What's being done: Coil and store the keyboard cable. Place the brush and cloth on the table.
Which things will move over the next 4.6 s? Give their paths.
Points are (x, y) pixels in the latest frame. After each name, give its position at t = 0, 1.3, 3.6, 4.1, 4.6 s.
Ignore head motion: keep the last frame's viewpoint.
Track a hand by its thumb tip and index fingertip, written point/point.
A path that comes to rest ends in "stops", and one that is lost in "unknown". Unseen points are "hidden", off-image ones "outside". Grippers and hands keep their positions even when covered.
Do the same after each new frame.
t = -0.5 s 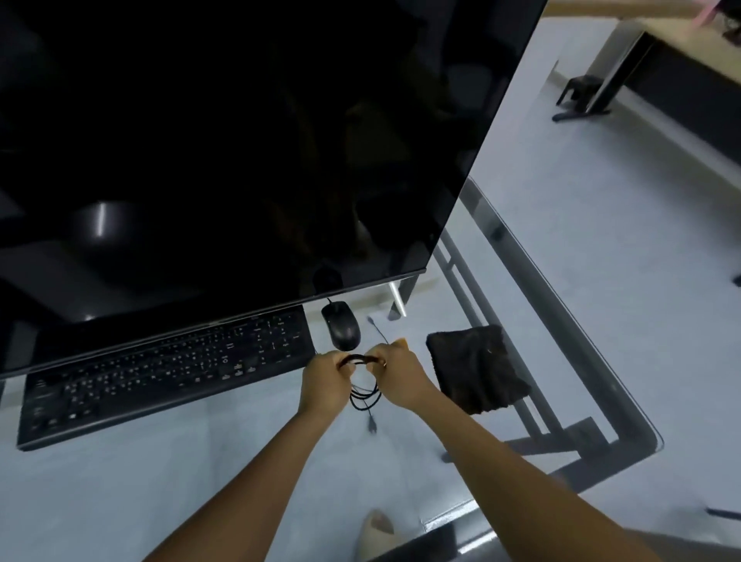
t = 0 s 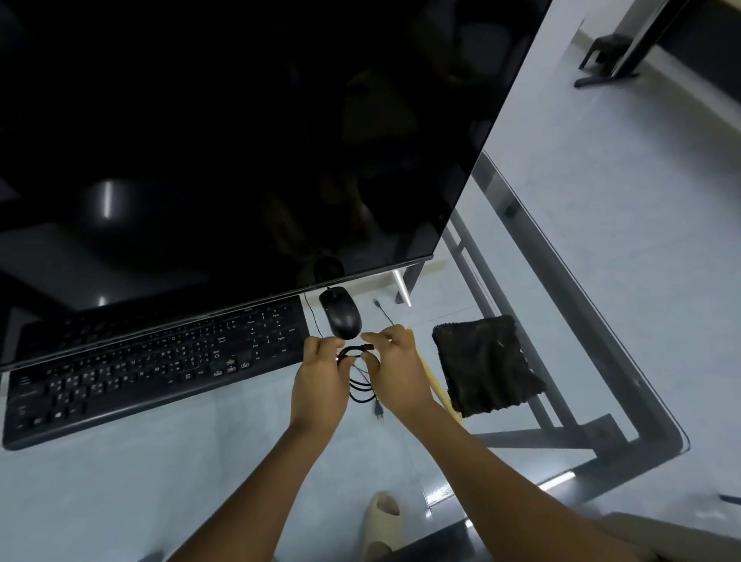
yellow-handled brush: (430, 375) (433, 383) hidden outside outside
black cloth: (485, 364) (473, 365) outside outside outside
left hand: (351, 357)/(342, 342) (432, 350)/(418, 355) unknown
right hand: (369, 353)/(365, 335) (497, 346)/(508, 343) outside outside outside

